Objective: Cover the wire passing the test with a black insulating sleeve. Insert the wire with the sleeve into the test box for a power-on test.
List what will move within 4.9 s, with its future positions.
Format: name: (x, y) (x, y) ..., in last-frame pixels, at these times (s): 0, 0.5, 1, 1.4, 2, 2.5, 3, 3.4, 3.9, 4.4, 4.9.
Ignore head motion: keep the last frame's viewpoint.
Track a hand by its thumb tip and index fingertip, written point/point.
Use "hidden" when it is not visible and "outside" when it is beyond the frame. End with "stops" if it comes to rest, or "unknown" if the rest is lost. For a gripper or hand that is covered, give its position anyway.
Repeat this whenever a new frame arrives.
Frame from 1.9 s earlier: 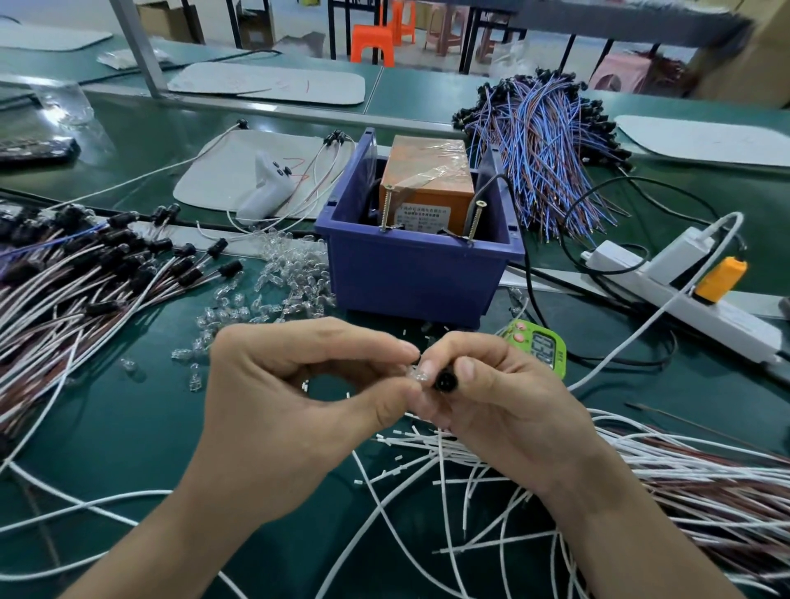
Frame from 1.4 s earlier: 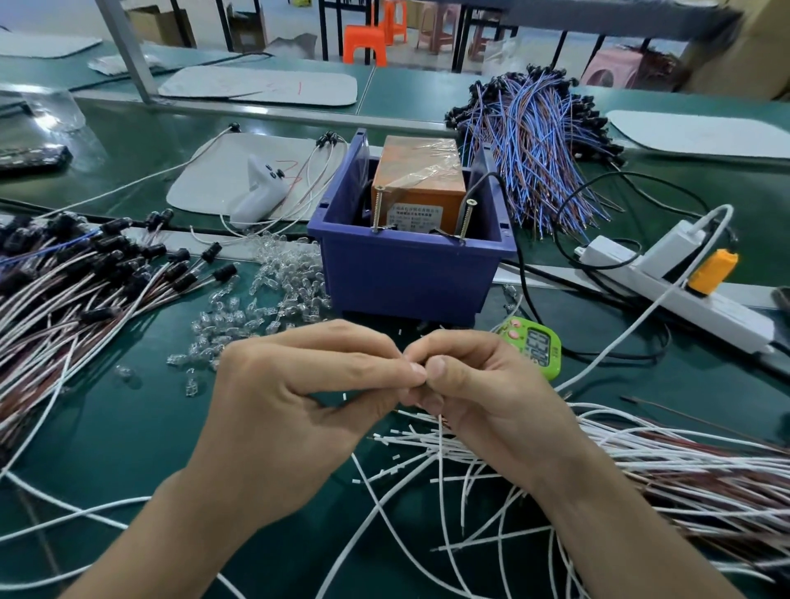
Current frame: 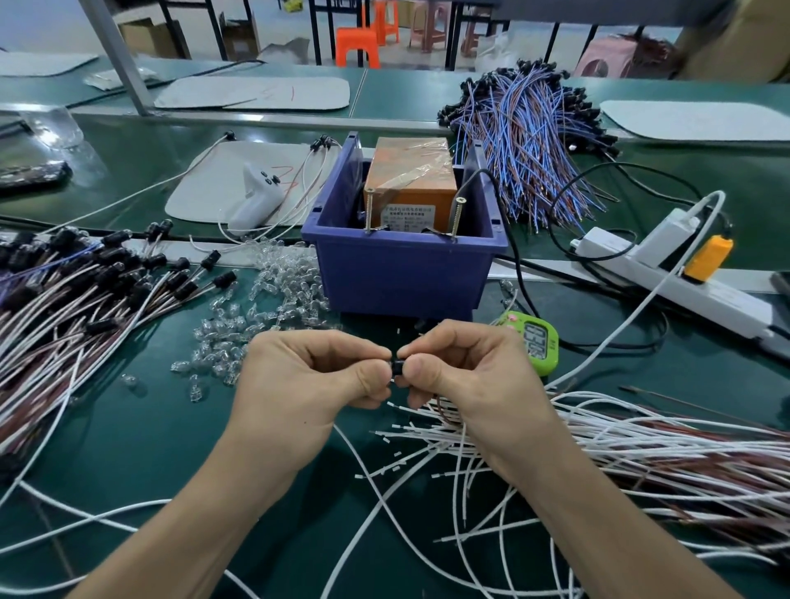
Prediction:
white and brown wire with black socket: (462, 451) (456, 437) (457, 445) (452, 450) (442, 379) (403, 245) (478, 358) (430, 362) (412, 327) (399, 290) (380, 326)
left hand: (392, 375)/(391, 357) (398, 350)/(395, 335) (399, 378)/(395, 357) (403, 401)/(383, 378) (427, 342)/(397, 263) (327, 289)/(364, 294) (381, 349)/(383, 339) (387, 362)/(393, 351) (368, 336)/(375, 318) (225, 298)/(260, 262) (217, 251)/(246, 267)
right hand: (397, 364)/(399, 361) (407, 358)/(402, 345) (398, 368)/(397, 360) (391, 388)/(393, 380) (436, 247)/(418, 245) (521, 93)/(484, 91) (595, 309)/(591, 297) (476, 335)/(447, 337) (449, 336)/(439, 341) (487, 326)/(475, 341) (454, 365)/(468, 395)

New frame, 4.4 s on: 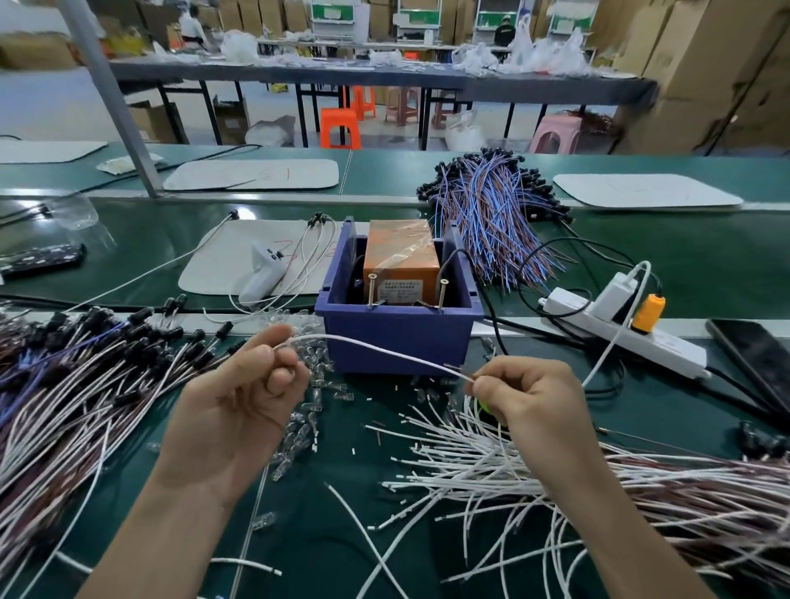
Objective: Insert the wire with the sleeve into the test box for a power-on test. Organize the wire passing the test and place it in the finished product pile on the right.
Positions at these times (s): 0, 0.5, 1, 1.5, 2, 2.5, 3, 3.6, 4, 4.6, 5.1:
white and brown wire with black socket: (401, 356) (387, 386) (392, 430) (434, 375) (451, 384) (446, 395) (447, 407) (679, 411) (623, 453) hidden hidden
bundle of white and brown wires: (630, 488) (630, 488) (630, 488) (630, 488) (630, 488) (630, 488) (630, 488) (630, 488) (630, 488) (778, 533) (716, 506)
left hand: (268, 372)/(287, 338) (253, 331)/(278, 343) (256, 345)/(288, 354) (348, 345)/(347, 332) (337, 325)/(341, 325) (338, 322)/(344, 329) (357, 321)/(354, 317) (459, 342)/(463, 355) (541, 489)/(567, 441) outside/(681, 425) (627, 501)/(643, 427)
right hand: (474, 382)/(465, 395) (449, 416)/(462, 442) (471, 347)/(469, 337) (467, 301)/(472, 306) (467, 299)/(476, 306) (466, 295)/(476, 305) (473, 327)/(489, 354) (767, 446)/(750, 464) (739, 527)/(680, 491) (658, 553)/(649, 439) (666, 506)/(656, 460)

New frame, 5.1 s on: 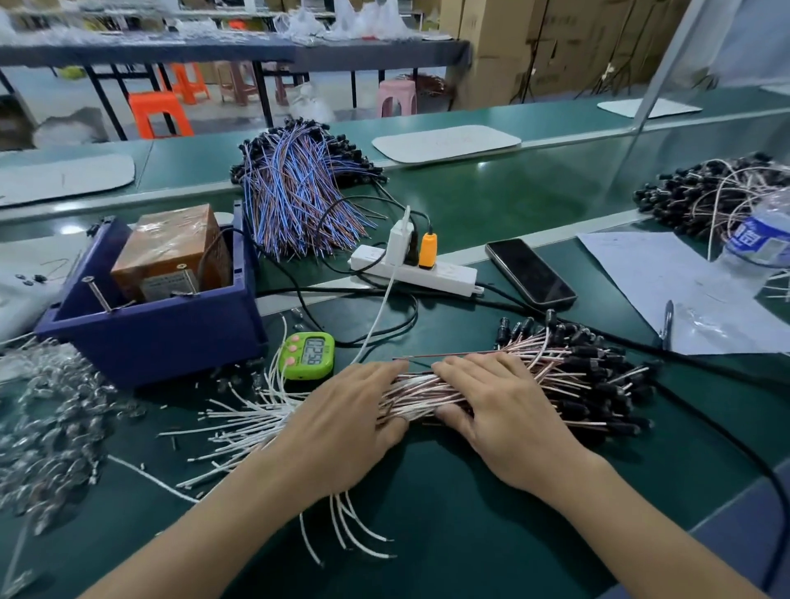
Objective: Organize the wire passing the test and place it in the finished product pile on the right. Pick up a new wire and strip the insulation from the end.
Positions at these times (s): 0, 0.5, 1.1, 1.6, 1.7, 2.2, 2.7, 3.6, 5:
white and brown wire with black socket: hidden hidden hidden hidden hidden outside outside outside (164, 371)
bundle of white and brown wires: (432, 395) (443, 397) (332, 409) stops
left hand: (408, 414)/(413, 349) (365, 408)/(381, 373) outside outside outside outside outside outside (24, 432)/(33, 387)
right hand: (436, 406)/(437, 372) (359, 425)/(341, 337) outside outside outside outside outside outside (231, 361)/(214, 364)

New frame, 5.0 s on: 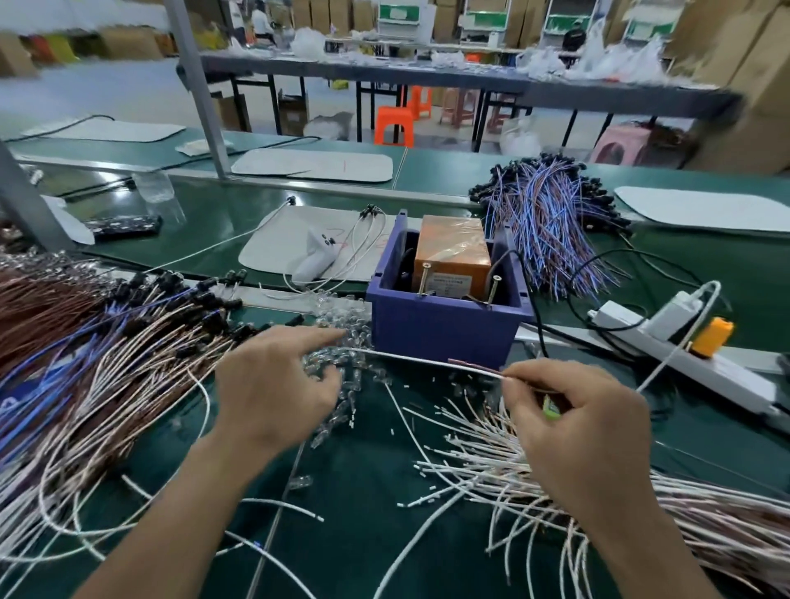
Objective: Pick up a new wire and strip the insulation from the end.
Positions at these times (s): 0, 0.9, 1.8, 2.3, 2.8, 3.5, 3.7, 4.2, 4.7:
white and brown wire with black socket: (451, 366) (468, 396) (463, 380) (472, 372) (473, 365) (454, 400) (455, 425) (503, 431) (509, 411)
left hand: (330, 365)/(341, 331) (413, 399)/(421, 395) (397, 375)/(392, 357) (372, 353)/(370, 356) (287, 304)/(308, 350) (385, 344)/(404, 361) (402, 330)/(421, 370) (418, 316)/(430, 364) (432, 339)/(456, 327)
right hand: (508, 382)/(502, 381) (511, 382)/(511, 370) (525, 403)/(515, 402) (534, 387)/(527, 388) (531, 382)/(521, 383) (488, 408)/(478, 414) (534, 340)/(520, 345) (525, 298)/(530, 312) (526, 304)/(536, 320)

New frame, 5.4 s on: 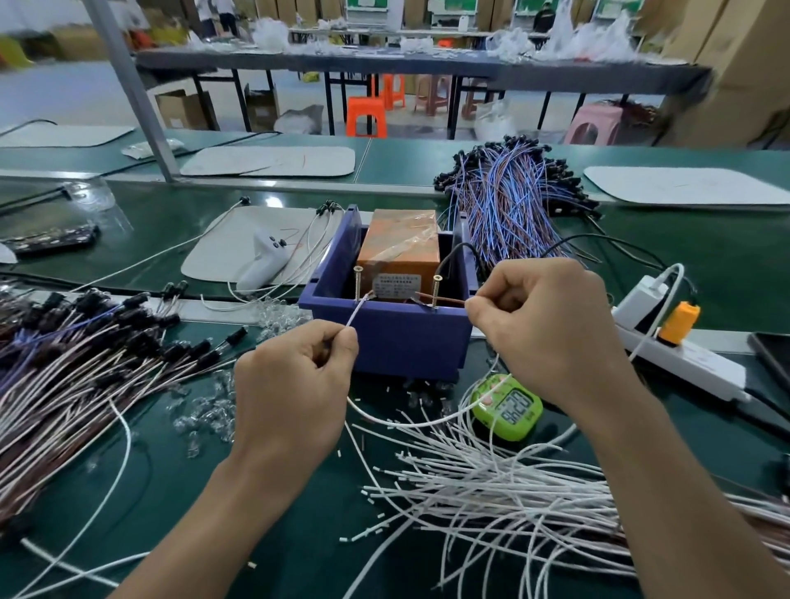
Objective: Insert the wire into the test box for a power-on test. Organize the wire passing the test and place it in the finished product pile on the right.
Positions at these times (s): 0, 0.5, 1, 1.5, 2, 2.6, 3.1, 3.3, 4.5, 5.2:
white and brown wire with black socket: (451, 416) (440, 414) (463, 441) (503, 352) (703, 445) (749, 493) hidden hidden hidden hidden
bundle of white and brown wires: (605, 513) (605, 513) (605, 513) (605, 513) (605, 513) (605, 513) (738, 565) (694, 550) (542, 519) (542, 519)
left hand: (347, 327)/(352, 348) (341, 320)/(346, 348) (329, 313)/(324, 373) (298, 315)/(305, 375) (716, 454)/(751, 437) (654, 475)/(628, 484) (659, 531)/(698, 455) (689, 588)/(692, 476) (311, 334)/(327, 383) (103, 399)/(53, 354)
right hand: (469, 299)/(478, 319) (468, 301)/(477, 321) (475, 343)/(493, 361) (555, 355)/(587, 399) (691, 454)/(702, 494) outside (783, 559)/(731, 450) outside/(645, 434) (394, 426)/(373, 362) (124, 395)/(83, 339)

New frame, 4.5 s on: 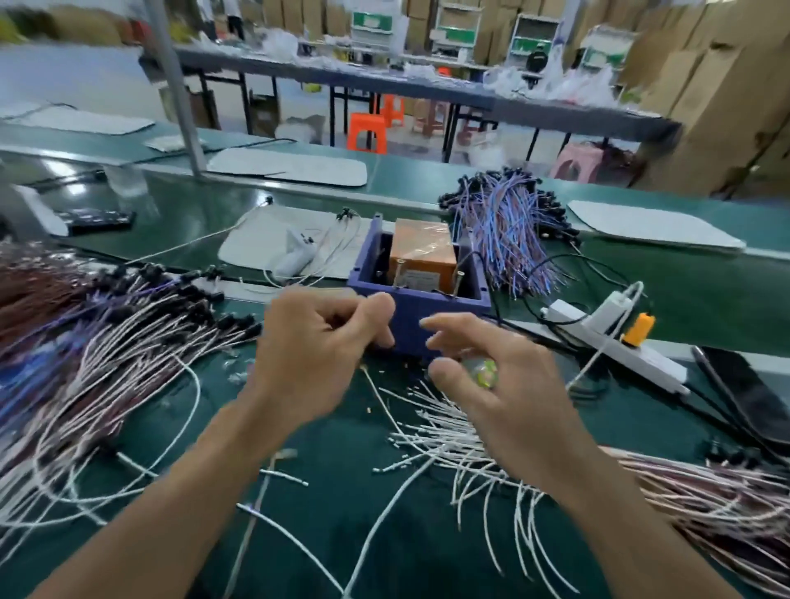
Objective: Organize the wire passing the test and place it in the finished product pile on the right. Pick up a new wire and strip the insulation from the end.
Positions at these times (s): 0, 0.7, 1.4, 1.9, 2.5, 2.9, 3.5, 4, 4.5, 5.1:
white and brown wire with black socket: hidden hidden (151, 349) (129, 292) (240, 259) (406, 340) (414, 387) (442, 365) (440, 353) (440, 348)
left hand: (386, 295)/(391, 332) (165, 354)/(120, 314) (138, 358)/(140, 348) (96, 338)/(85, 320) (207, 263)/(199, 240) (397, 347)/(405, 326) (403, 386)/(410, 389) (378, 373)/(383, 364) (305, 310)/(317, 310) (287, 296)/(297, 302)
right hand: (436, 364)/(421, 322) (180, 354)/(147, 303) (189, 320)/(161, 325) (229, 248)/(191, 258) (262, 271)/(241, 261) (404, 327)/(393, 330) (414, 398)/(407, 392) (475, 367)/(472, 374) (486, 368)/(482, 378) (479, 362)/(476, 376)

